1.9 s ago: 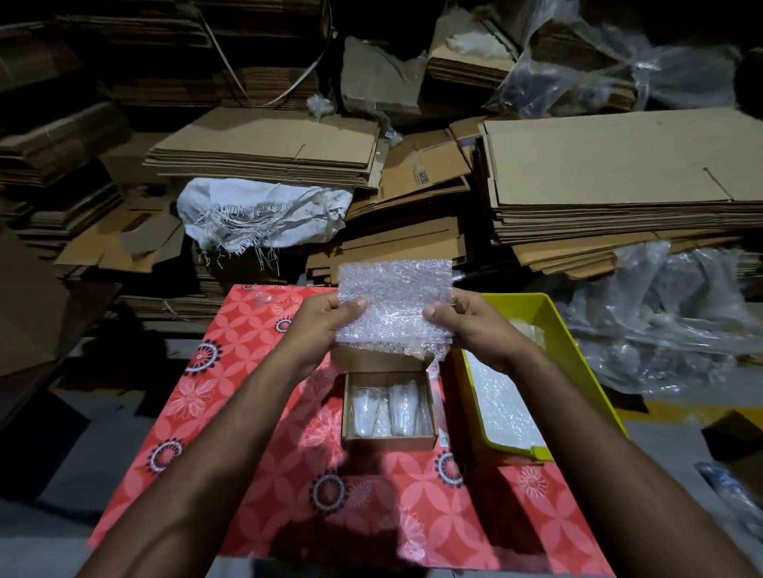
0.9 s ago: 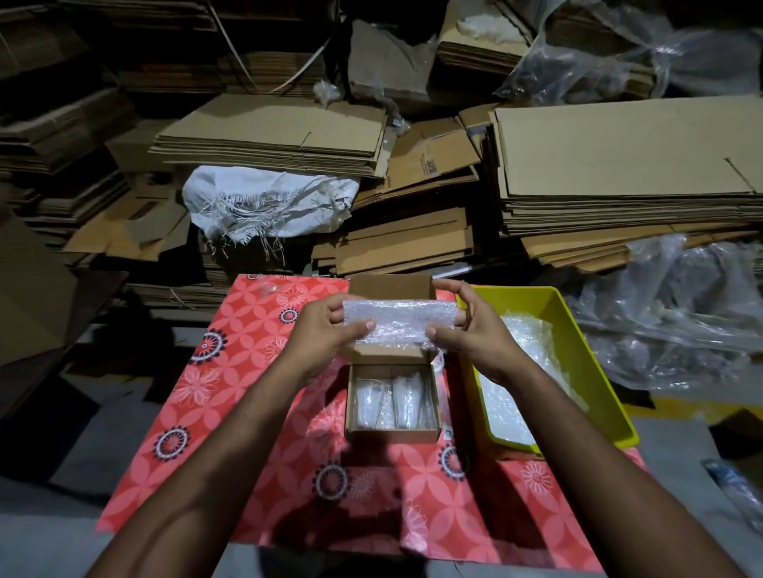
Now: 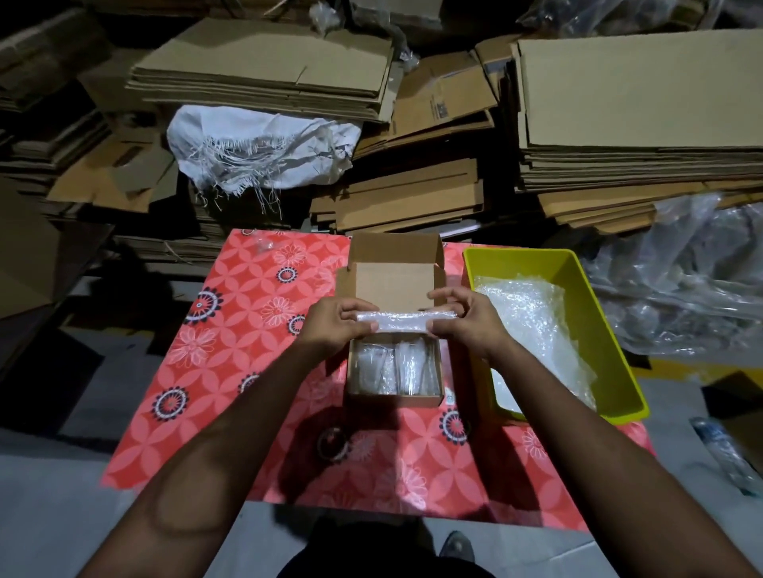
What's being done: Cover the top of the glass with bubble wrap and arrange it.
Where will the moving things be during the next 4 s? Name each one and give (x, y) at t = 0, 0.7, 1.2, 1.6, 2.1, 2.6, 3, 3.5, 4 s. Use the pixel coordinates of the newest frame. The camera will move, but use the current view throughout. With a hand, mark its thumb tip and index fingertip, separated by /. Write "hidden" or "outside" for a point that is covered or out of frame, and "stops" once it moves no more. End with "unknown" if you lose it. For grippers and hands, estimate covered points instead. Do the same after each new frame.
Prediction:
clear bubble wrap sheet: (402, 322) (391, 333) (388, 341) (390, 341) hidden hidden hidden hidden hidden
clear bubble wrap sheet: (535, 337) (535, 337) (535, 337) (535, 337) (535, 337) (521, 339) (511, 324) (444, 317) (404, 286)
left hand: (375, 328)/(374, 311) (370, 341)/(373, 335) (361, 357)/(360, 354) (383, 369)/(375, 351) (381, 368)/(367, 352) (382, 345)/(374, 338) (436, 291)/(449, 306) (421, 273)/(425, 269) (385, 259)/(379, 244)
right hand: (429, 330)/(431, 306) (425, 361)/(421, 352) (418, 366)/(408, 342) (411, 363)/(407, 349) (481, 318)/(469, 309) (538, 361)/(537, 357) (511, 318)/(526, 317) (484, 305)/(500, 280) (433, 263)/(432, 262)

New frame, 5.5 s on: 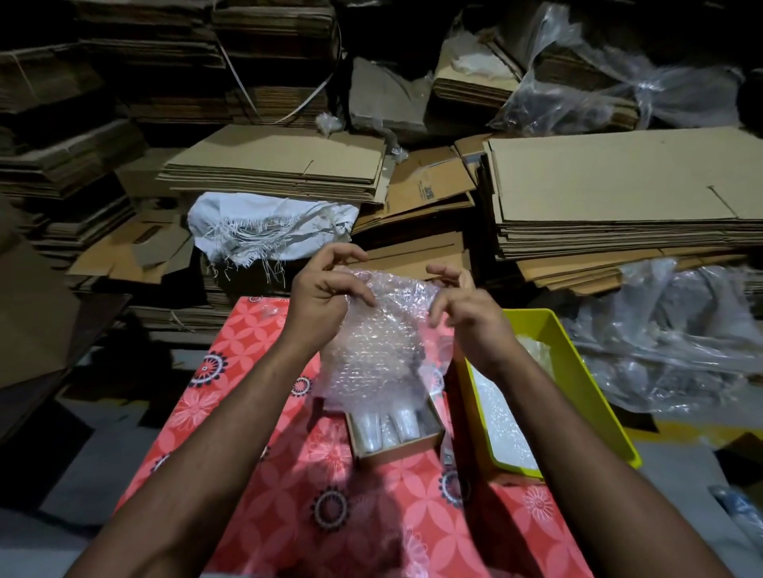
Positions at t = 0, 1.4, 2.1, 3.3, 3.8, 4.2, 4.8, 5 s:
clear bubble wrap sheet: (384, 340) (407, 313) (400, 306) (400, 303) (392, 291) (393, 287) (399, 287) (393, 292)
left hand: (341, 299)/(375, 293) (380, 287)/(395, 279) (397, 259)/(386, 259) (379, 237)/(373, 238) (364, 225)/(363, 225) (375, 230)/(374, 207) (387, 248)/(403, 199) (384, 244)/(396, 191)
right hand: (441, 317)/(425, 317) (423, 310)/(422, 301) (420, 349)/(423, 332) (421, 349)/(434, 320) (434, 327)/(445, 330) (422, 361)/(438, 354) (415, 325)/(409, 295) (410, 311)/(415, 279)

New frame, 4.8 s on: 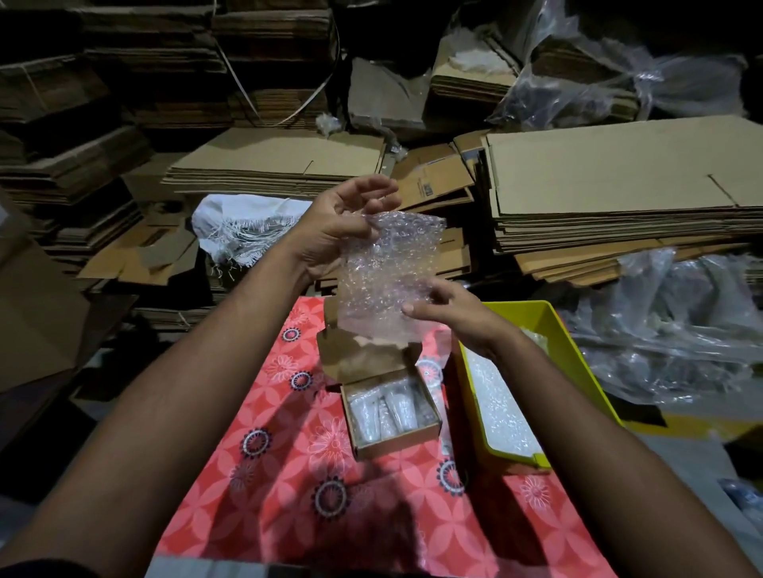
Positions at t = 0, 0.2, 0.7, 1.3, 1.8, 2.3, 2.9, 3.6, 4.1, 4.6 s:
clear bubble wrap sheet: (389, 278) (383, 283) (403, 285) (410, 296) (404, 290) (403, 309) (394, 345) (384, 395) (383, 385) (389, 399)
left hand: (375, 240)/(390, 192) (372, 236)/(382, 184) (395, 276)/(387, 277) (364, 257)/(389, 254) (388, 292)/(386, 280) (369, 313)/(379, 301) (366, 351)/(367, 323) (369, 398)/(371, 369) (357, 389)/(361, 380) (364, 398)/(364, 384)
right hand: (405, 314)/(400, 286) (400, 301)/(406, 270) (406, 286)/(399, 284) (436, 296)/(428, 294) (429, 278)/(413, 289) (428, 312)/(418, 302) (411, 356)/(415, 331) (394, 405)/(395, 396) (405, 390)/(396, 376) (401, 412)/(410, 403)

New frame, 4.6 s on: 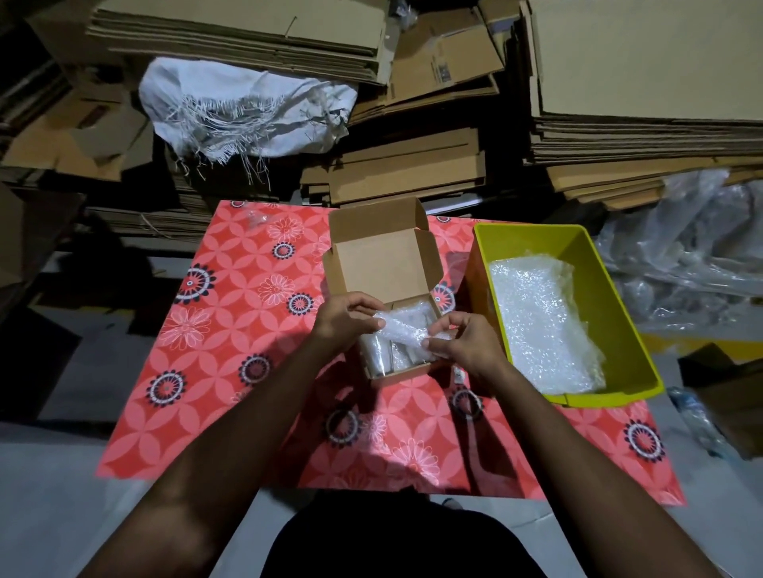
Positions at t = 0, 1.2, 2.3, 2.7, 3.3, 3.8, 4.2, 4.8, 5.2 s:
small open cardboard box: (389, 297) (386, 297) (395, 296) (400, 294) (413, 307) stops
clear bubble wrap sheet: (542, 322) (542, 322) (542, 322) (533, 320) (544, 294) (456, 249) (457, 262) (468, 232) (436, 251)
left hand: (379, 331)/(379, 315) (375, 346)/(383, 325) (374, 357)/(362, 328) (377, 357)/(368, 347) (436, 327)/(430, 319) (436, 256)/(418, 240) (419, 238)/(416, 229) (434, 214)/(438, 209) (403, 178)/(401, 167)
right hand: (422, 347)/(432, 338) (416, 354)/(410, 331) (435, 326)/(429, 320) (518, 343)/(539, 336) (520, 272)/(521, 270) (493, 260)/(498, 267) (480, 258)/(452, 249) (437, 252)/(445, 245) (465, 251)/(455, 246)

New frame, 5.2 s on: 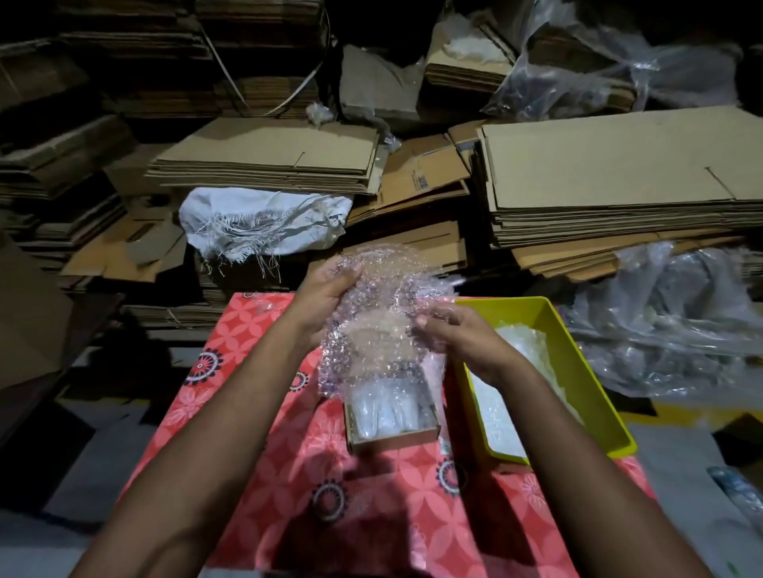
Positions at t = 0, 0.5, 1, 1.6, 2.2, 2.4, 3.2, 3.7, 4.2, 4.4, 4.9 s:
clear bubble wrap sheet: (384, 322) (393, 330) (392, 343) (386, 340) (395, 342) (403, 338) (396, 340) (396, 366) (390, 375) (387, 387) (424, 389)
left hand: (360, 268)/(362, 260) (353, 308)/(356, 316) (325, 313)/(347, 320) (339, 343)/(342, 300) (383, 330)/(384, 330) (379, 333)/(380, 327) (380, 339)/(383, 328) (361, 340)/(368, 348) (367, 378)/(370, 369) (370, 387)/(371, 388) (386, 411)/(402, 398)
right hand: (415, 321)/(411, 318) (433, 332)/(423, 311) (458, 339)/(444, 333) (436, 320)/(442, 297) (416, 340)/(406, 335) (412, 330)/(409, 321) (415, 328)/(412, 343) (427, 342)/(406, 352) (413, 385)/(406, 371) (415, 389)/(412, 396) (444, 408)/(443, 390)

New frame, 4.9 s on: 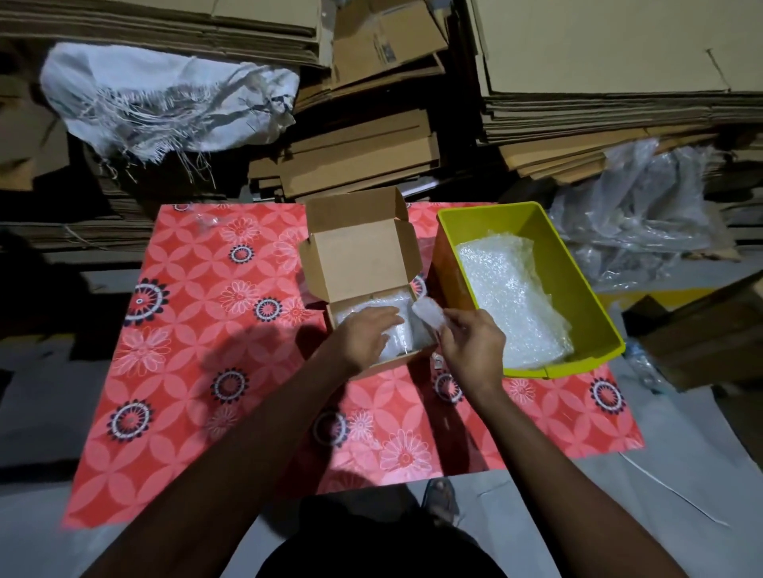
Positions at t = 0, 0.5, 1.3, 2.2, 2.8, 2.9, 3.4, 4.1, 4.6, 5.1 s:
small open cardboard box: (368, 290) (368, 287) (367, 287) (367, 286) (381, 285) (384, 284) (389, 302) stops
clear bubble wrap sheet: (430, 313) (413, 314) (418, 316) (414, 318) hidden hidden hidden hidden hidden hidden
clear bubble wrap sheet: (514, 298) (514, 298) (514, 298) (514, 298) (502, 296) (505, 296) (510, 296) (482, 258) (419, 261) (393, 248)
left hand: (381, 335)/(397, 321) (374, 350)/(392, 337) (365, 353)/(389, 335) (358, 357)/(388, 336) (386, 358)/(403, 331) (391, 352)/(405, 326) (440, 318)/(438, 296) (445, 263)/(437, 260) (379, 209)/(382, 203) (291, 215)/(315, 205)
right hand: (449, 330)/(447, 312) (416, 334)/(413, 329) (426, 326)/(416, 304) (415, 318)/(412, 305) (498, 318)/(510, 306) (508, 305)/(509, 301) (514, 300)/(513, 293) (495, 275)/(504, 274) (466, 236)/(481, 252) (527, 180)/(427, 190)

